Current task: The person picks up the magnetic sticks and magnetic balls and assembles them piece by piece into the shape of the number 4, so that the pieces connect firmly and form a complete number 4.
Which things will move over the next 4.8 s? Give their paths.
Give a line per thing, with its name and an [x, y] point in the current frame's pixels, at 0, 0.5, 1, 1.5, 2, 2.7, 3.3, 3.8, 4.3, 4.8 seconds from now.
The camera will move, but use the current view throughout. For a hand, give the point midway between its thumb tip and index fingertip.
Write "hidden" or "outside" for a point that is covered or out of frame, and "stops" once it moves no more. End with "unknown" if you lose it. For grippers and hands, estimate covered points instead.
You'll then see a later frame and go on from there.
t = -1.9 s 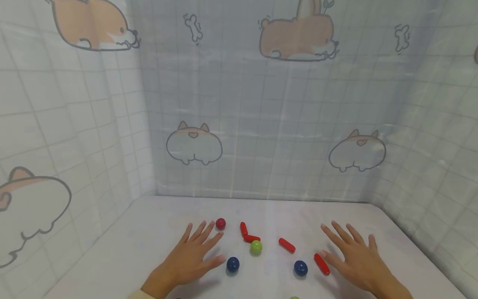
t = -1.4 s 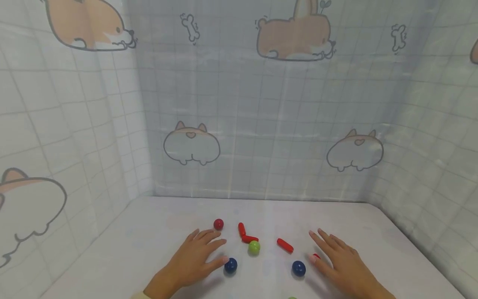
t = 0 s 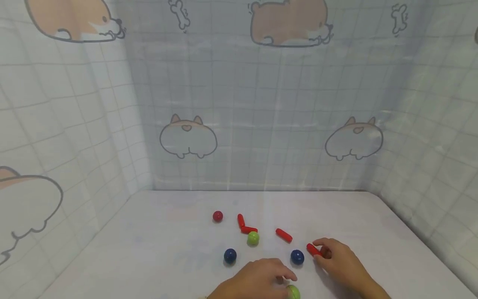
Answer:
green magnetic ball: [293, 292] [290, 289] [284, 280] [268, 266] [264, 257] [264, 256] [264, 254] [265, 254] [266, 256] [267, 257]
red magnetic stick: [314, 252] [313, 250] [314, 247] [309, 244] [304, 241] [302, 242] [292, 250] [287, 255] stops
left hand: [288, 292] [290, 298] [283, 284] [266, 265] [259, 255] [263, 258] [260, 253] [261, 253] stops
right hand: [307, 255] [309, 258] [308, 254] [302, 249] [298, 245] [294, 245] [284, 255] [279, 258] [278, 259] [277, 262]

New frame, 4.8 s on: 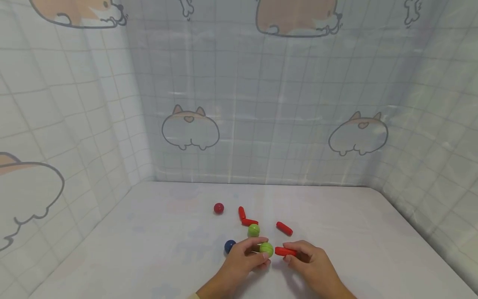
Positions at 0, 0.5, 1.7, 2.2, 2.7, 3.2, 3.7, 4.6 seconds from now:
green magnetic ball: [267, 250] [267, 249] [262, 247] [262, 248] [261, 246] [257, 245] [253, 240] [257, 237]
red magnetic stick: [285, 252] [285, 252] [279, 248] [278, 248] [277, 253] [272, 257] [263, 256] [263, 255]
dark blue magnetic ball: [296, 250] [296, 250] [296, 250] [296, 250] [296, 249] [294, 250] [287, 257] [279, 263]
left hand: [263, 250] [264, 250] [259, 247] [258, 248] [257, 245] [255, 241] [252, 235] [254, 238]
right hand: [277, 255] [277, 254] [296, 244] [294, 248] [289, 252] [287, 253] [278, 257] [271, 262]

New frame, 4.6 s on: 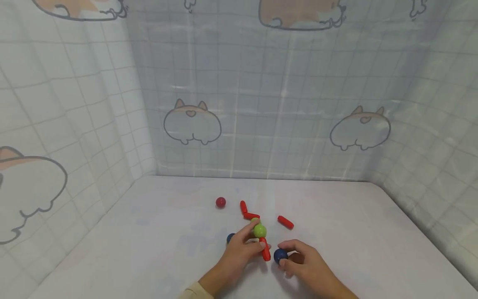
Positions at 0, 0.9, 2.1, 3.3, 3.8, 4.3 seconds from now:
green magnetic ball: [259, 231] [259, 229] [268, 231] [269, 229] stops
red magnetic stick: [265, 249] [266, 247] [270, 246] [271, 238] stops
dark blue magnetic ball: [281, 257] [275, 264] [273, 266] [274, 256] [270, 253] [270, 253]
left hand: [256, 233] [254, 231] [262, 242] [270, 256] stops
right hand: [273, 256] [267, 265] [266, 263] [267, 257] [266, 252] [271, 253]

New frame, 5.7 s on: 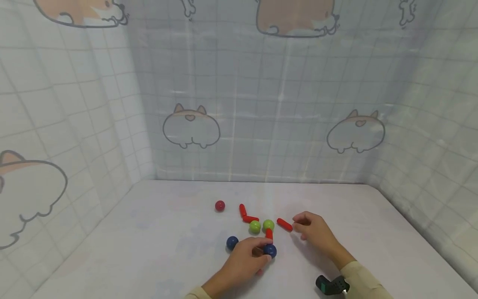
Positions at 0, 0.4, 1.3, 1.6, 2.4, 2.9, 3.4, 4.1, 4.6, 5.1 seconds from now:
red magnetic stick: [285, 224] [282, 223] [287, 227] [291, 232] [292, 242] [291, 249] [288, 252] stops
right hand: [287, 225] [277, 224] [281, 233] [284, 237] [284, 248] [282, 255] [279, 258] stops

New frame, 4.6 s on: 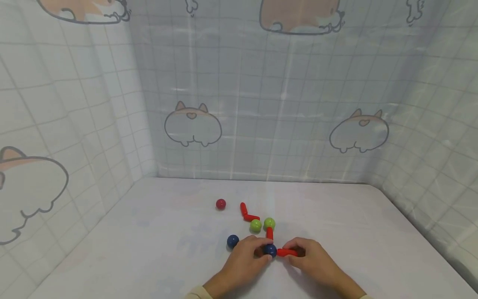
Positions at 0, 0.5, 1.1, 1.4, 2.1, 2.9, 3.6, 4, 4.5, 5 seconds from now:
dark blue magnetic ball: [233, 241] [233, 241] [233, 241] [233, 241] [234, 241] [235, 240] [247, 238] [263, 233] [283, 238] [286, 237]
left hand: [267, 254] [267, 254] [246, 230] [229, 221] [231, 238] [233, 244] [245, 238] [260, 234] [281, 238] [284, 239]

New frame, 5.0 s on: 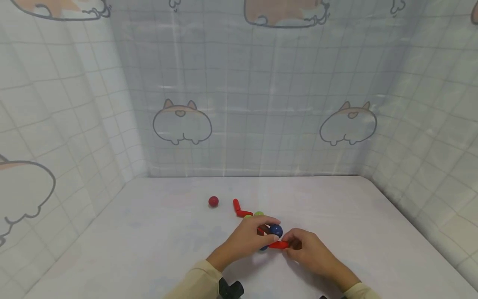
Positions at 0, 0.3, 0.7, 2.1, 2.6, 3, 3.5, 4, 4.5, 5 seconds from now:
dark blue magnetic ball: [276, 231] [279, 232] [285, 235] [295, 244] stops
left hand: [274, 233] [277, 234] [283, 237] [294, 247] [292, 248] [292, 247] [283, 248] [278, 247] stops
right hand: [278, 249] [278, 249] [288, 245] [292, 237] [292, 239] [289, 240] stops

